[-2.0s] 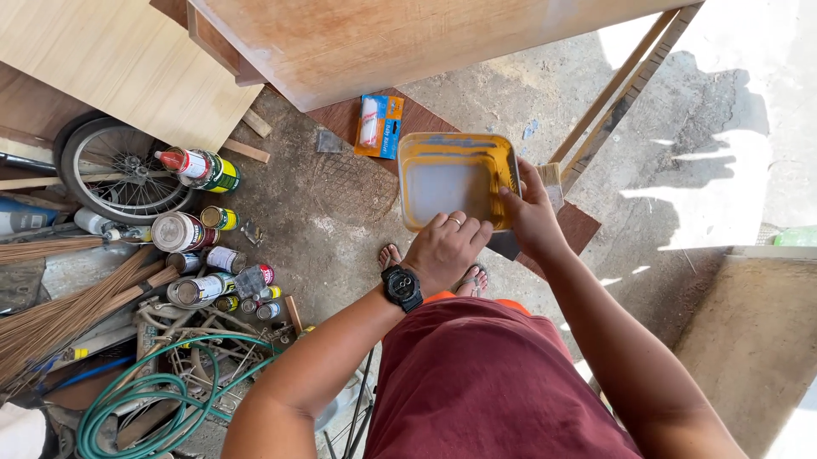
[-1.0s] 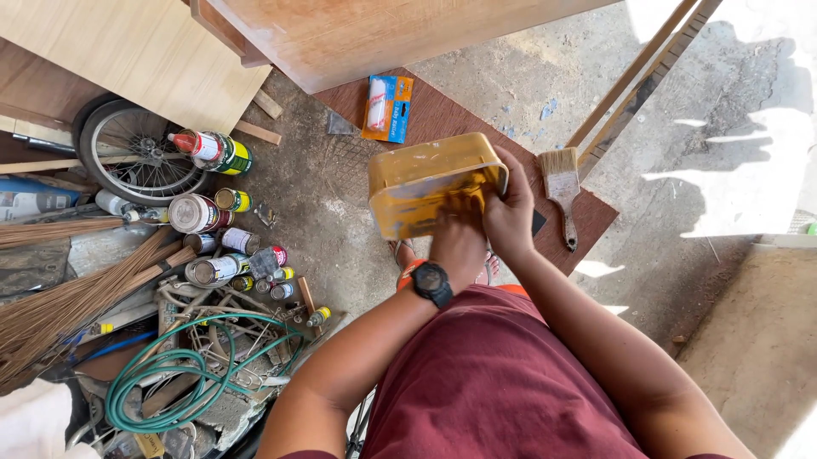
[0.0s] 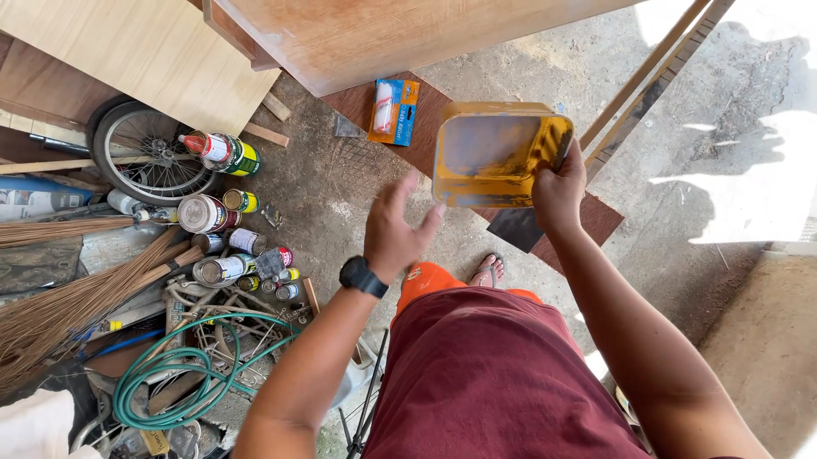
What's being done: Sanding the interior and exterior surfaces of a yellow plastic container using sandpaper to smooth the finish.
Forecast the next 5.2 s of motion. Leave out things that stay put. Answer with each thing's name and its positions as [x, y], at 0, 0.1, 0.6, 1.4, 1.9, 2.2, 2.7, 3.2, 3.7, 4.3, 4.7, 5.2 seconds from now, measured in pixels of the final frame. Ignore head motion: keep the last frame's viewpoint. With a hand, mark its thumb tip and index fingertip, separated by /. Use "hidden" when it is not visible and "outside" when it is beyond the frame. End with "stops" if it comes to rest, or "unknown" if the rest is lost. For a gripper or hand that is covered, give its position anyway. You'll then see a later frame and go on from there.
yellow paint-stained plastic container: [500, 154] [481, 162] [463, 170] [480, 197] [483, 201] [476, 202] [481, 193] [473, 190] [414, 163] [454, 177] [452, 187] [451, 179]
left hand: [442, 207]/[421, 172] [431, 191]/[390, 147] [404, 178]/[410, 161] [418, 195]/[430, 192] [425, 195]/[424, 168] [417, 203]/[417, 175] [422, 200]/[417, 172] [422, 192]/[412, 164] [413, 174]/[378, 128] [454, 171]/[419, 141] [460, 153]/[423, 145] [462, 142]/[425, 140]
right hand: [548, 167]/[550, 138] [521, 169]/[519, 143] [442, 205]/[438, 201] [431, 185]/[441, 185] [441, 174]/[434, 166] [431, 185]/[424, 177] [428, 183]/[422, 169] [426, 217]/[423, 220] [488, 165]/[486, 169] [506, 176]/[502, 177] [478, 200]/[489, 187] [469, 192]/[476, 192]

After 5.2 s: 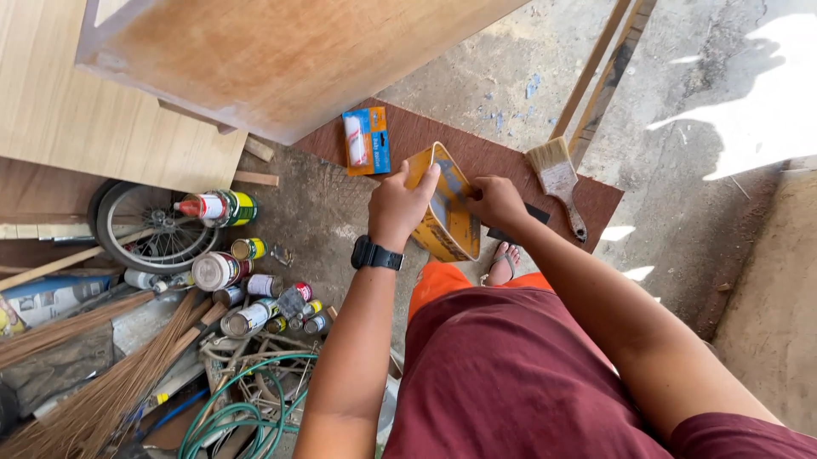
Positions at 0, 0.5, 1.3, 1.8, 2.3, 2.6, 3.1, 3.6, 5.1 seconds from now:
yellow paint-stained plastic container: [443, 203] [438, 200] [454, 165] [471, 167] [471, 169] [470, 166] [469, 164] [468, 165] [461, 169]
left hand: [444, 167]/[408, 168] [432, 158]/[406, 166] [458, 190]/[434, 149] [478, 196]/[462, 153] [476, 198]/[461, 155] [475, 199]/[463, 157] [480, 194]/[463, 152] [478, 198]/[460, 156] [473, 193]/[452, 156]
right hand: [466, 201]/[474, 199] [470, 201]/[478, 202] [475, 202]/[487, 203] [458, 201]/[463, 206] [458, 200]/[461, 205] [463, 203]/[466, 207] [473, 201]/[474, 205] [466, 204]/[466, 206] [481, 167]/[482, 158]

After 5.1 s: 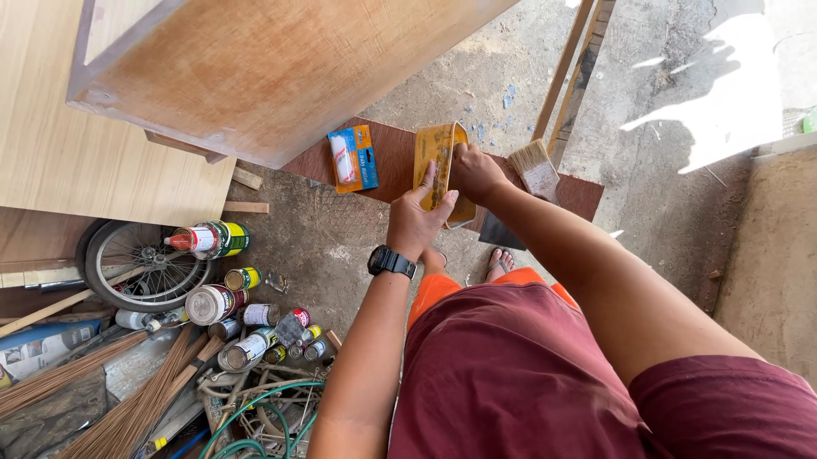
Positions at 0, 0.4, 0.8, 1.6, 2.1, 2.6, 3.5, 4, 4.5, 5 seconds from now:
right hand: [464, 173]/[464, 164] [499, 143]/[499, 142] [518, 110]/[514, 98] [458, 215]/[467, 209] [462, 185]/[463, 189] [466, 177]/[468, 183] [467, 188]/[469, 192] [463, 182]/[462, 186] [457, 162]/[457, 167] [454, 155]/[453, 157]

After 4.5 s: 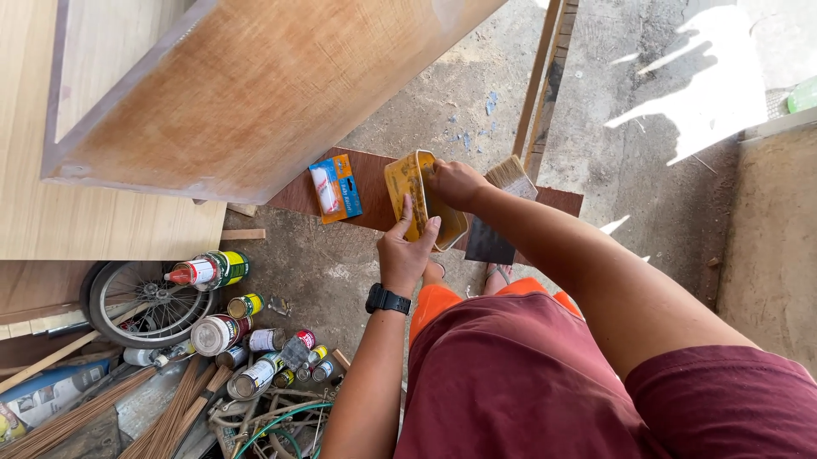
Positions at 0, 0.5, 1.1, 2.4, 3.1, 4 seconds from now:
right hand: [438, 182]/[439, 186] [435, 175]/[435, 176] [461, 145]/[462, 147] [443, 203]/[446, 205] [437, 178]/[439, 183] [462, 141]/[463, 144]

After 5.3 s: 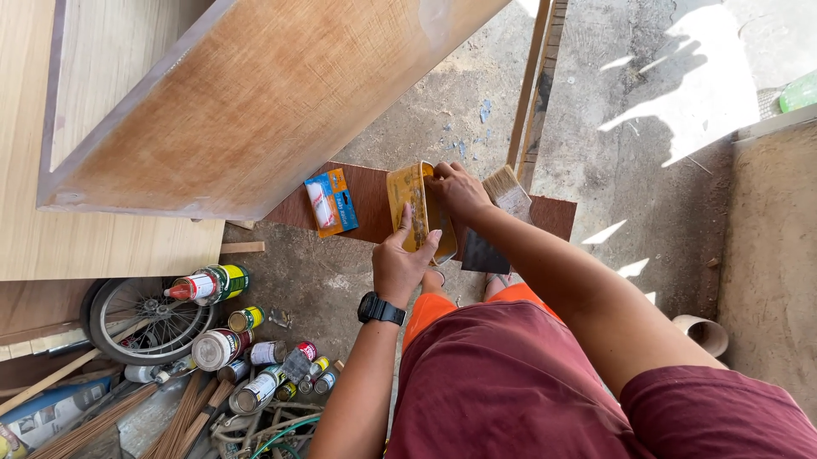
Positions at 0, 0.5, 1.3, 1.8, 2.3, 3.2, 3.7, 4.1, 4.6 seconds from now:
yellow paint-stained plastic container: [420, 212] [420, 212] [419, 212] [421, 211] [402, 209] stops
left hand: [440, 236]/[407, 205] [438, 236]/[408, 206] [433, 235]/[401, 206] [438, 233]/[407, 203] [417, 231]/[384, 204] stops
right hand: [433, 189]/[427, 186] [435, 189]/[422, 186] [434, 186]/[440, 185] [461, 205]/[447, 181] [441, 232]/[419, 214] [418, 248]/[428, 246] [450, 168]/[458, 158] [436, 251]/[420, 255] [421, 253]/[427, 248]

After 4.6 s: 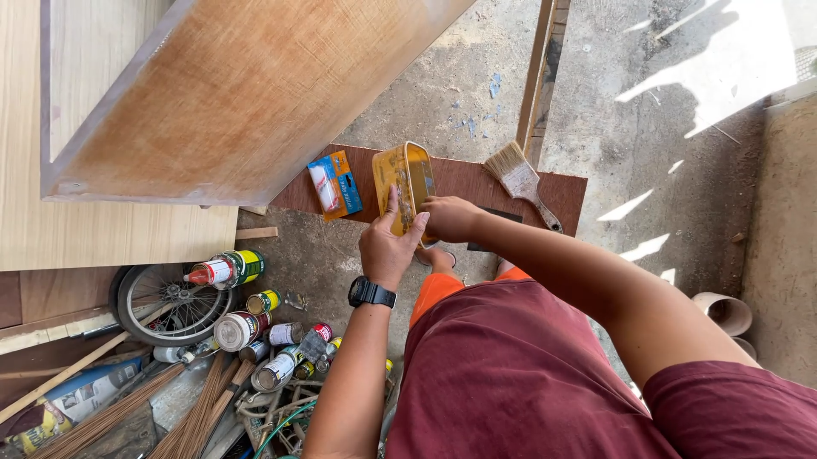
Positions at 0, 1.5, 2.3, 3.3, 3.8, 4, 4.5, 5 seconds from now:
right hand: [429, 235]/[434, 230] [425, 225]/[430, 226] [423, 204]/[422, 199] [460, 126]/[464, 126] [454, 156]/[461, 160] [455, 155]/[460, 157] [439, 212]/[444, 211] [434, 211]/[435, 209]

